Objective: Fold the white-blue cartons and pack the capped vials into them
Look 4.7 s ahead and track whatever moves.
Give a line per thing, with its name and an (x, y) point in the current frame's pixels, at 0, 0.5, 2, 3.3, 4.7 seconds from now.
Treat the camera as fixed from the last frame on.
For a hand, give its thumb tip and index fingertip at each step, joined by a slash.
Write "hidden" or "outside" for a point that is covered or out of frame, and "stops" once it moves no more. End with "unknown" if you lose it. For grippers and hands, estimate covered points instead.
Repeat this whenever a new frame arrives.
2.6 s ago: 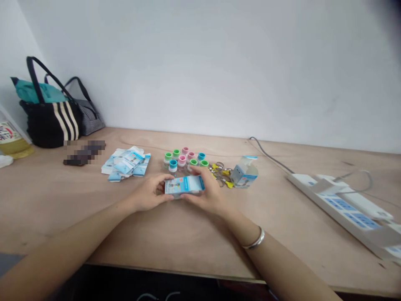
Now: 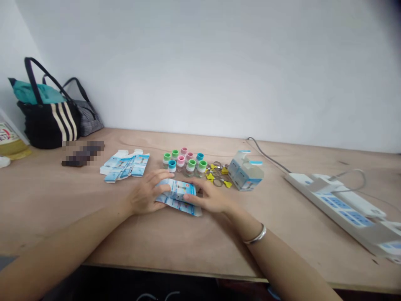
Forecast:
white-blue carton: (179, 203) (174, 192) (187, 194) (186, 190) (184, 193)
white-blue carton with pink print: (179, 189) (177, 174) (143, 166) stops
left hand: (167, 198)/(172, 191) (146, 184)/(151, 186) (170, 199)/(174, 183) (166, 182)/(166, 180) (171, 187)/(169, 185)
right hand: (184, 198)/(180, 182) (192, 187)/(191, 180) (193, 182)/(193, 176) (185, 201)/(184, 182) (183, 206)/(177, 182)

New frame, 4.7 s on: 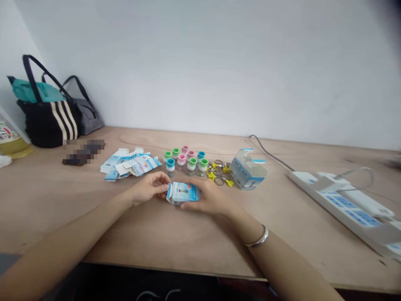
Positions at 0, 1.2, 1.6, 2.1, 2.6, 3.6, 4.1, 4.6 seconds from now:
white-blue carton: (184, 192) (187, 188) (182, 183) (249, 185) (260, 185) stops
white-blue carton with pink print: (143, 165) (143, 165) (143, 165) (145, 165) (140, 139) (178, 186) (180, 195) (184, 191)
left hand: (171, 186)/(169, 184) (177, 198)/(176, 170) (175, 195)/(175, 172) (147, 173)/(145, 157) (136, 154)/(137, 145) (174, 188)/(176, 186) (171, 210)/(176, 183) (169, 191)/(171, 187)
right hand: (184, 205)/(178, 181) (184, 200)/(183, 179) (188, 196)/(188, 167) (243, 175)/(251, 157) (213, 169)/(219, 159) (182, 195)/(181, 185) (182, 211)/(175, 180) (183, 200)/(182, 185)

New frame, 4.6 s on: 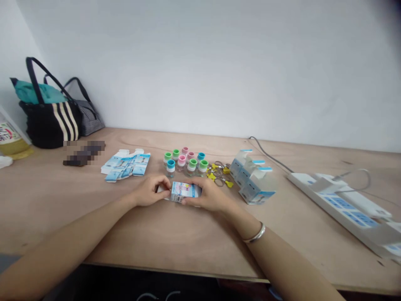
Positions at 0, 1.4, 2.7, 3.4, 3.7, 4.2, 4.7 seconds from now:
white-blue carton with pink print: (185, 191) (185, 192) (157, 154) stops
white-blue carton: hidden hidden (141, 167) (153, 146) (179, 187) (178, 202) (185, 193)
left hand: (169, 192)/(171, 188) (173, 186)/(174, 183) (155, 166)/(151, 154) (138, 161)/(151, 140) (163, 179)/(171, 169) (171, 185)/(173, 183) (169, 194)/(173, 181)
right hand: (184, 201)/(183, 186) (183, 201)/(180, 183) (184, 199)/(181, 188) (187, 190)/(188, 173) (187, 196)/(201, 155) (184, 221)/(174, 183) (183, 200)/(180, 182)

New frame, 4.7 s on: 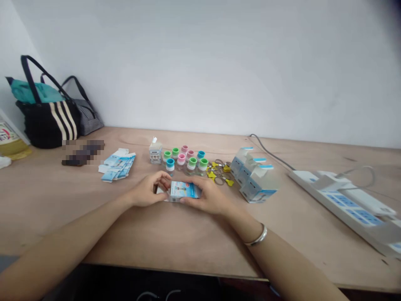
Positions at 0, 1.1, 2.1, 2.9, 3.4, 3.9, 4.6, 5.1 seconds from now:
white-blue carton: (184, 191) (183, 193) (151, 158) stops
white-blue carton: hidden hidden hidden (127, 166) (163, 158) (179, 203) (185, 194) (185, 190)
left hand: (168, 194)/(173, 180) (176, 194)/(177, 179) (140, 164)/(138, 153) (132, 165)/(129, 170) (149, 163)/(153, 151) (172, 189)/(175, 177) (171, 187)/(174, 184) (169, 194)/(172, 182)
right hand: (182, 199)/(179, 181) (180, 201)/(178, 182) (183, 202)/(181, 180) (183, 203)/(180, 185) (188, 187)/(212, 151) (186, 220)/(175, 184) (183, 209)/(178, 182) (180, 201)/(179, 180)

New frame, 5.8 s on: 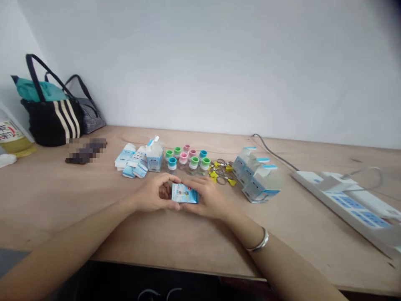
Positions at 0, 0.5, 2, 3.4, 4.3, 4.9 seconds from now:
white-blue carton: (185, 194) hidden (155, 165) (143, 166) (150, 165) (150, 165)
white-blue carton with pink print: hidden hidden (193, 176) (190, 192) (193, 189) (191, 192)
right hand: (181, 206)/(178, 183) (184, 202)/(184, 175) (219, 162)/(201, 162) (193, 204)/(187, 185) (194, 201)/(189, 181) (191, 203)/(189, 189)

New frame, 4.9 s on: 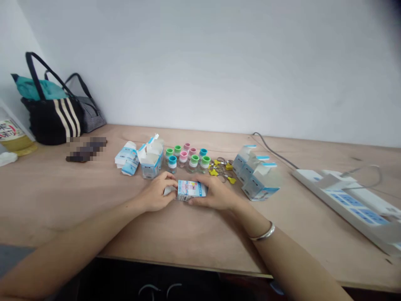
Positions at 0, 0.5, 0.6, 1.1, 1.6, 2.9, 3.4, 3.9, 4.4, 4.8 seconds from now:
white-blue carton with pink print: (191, 190) (189, 190) (190, 191) (191, 191) (188, 181) (137, 162) stops
white-blue carton: (128, 158) (128, 158) (128, 158) (128, 158) (128, 158) (128, 158) (144, 169) (162, 181) (184, 194) (182, 197)
left hand: (174, 192)/(178, 187) (175, 189)/(176, 182) (174, 189)/(175, 181) (180, 192)/(179, 182) (177, 195)/(175, 178) (134, 167)/(138, 153) unknown
right hand: (190, 201)/(189, 187) (189, 202)/(188, 188) (190, 202)/(187, 187) (191, 202)/(185, 185) (191, 193)/(195, 162) (184, 203)/(181, 186) (185, 203)/(182, 188) (194, 178)/(192, 174) (205, 175)/(203, 169) (188, 218)/(181, 181)

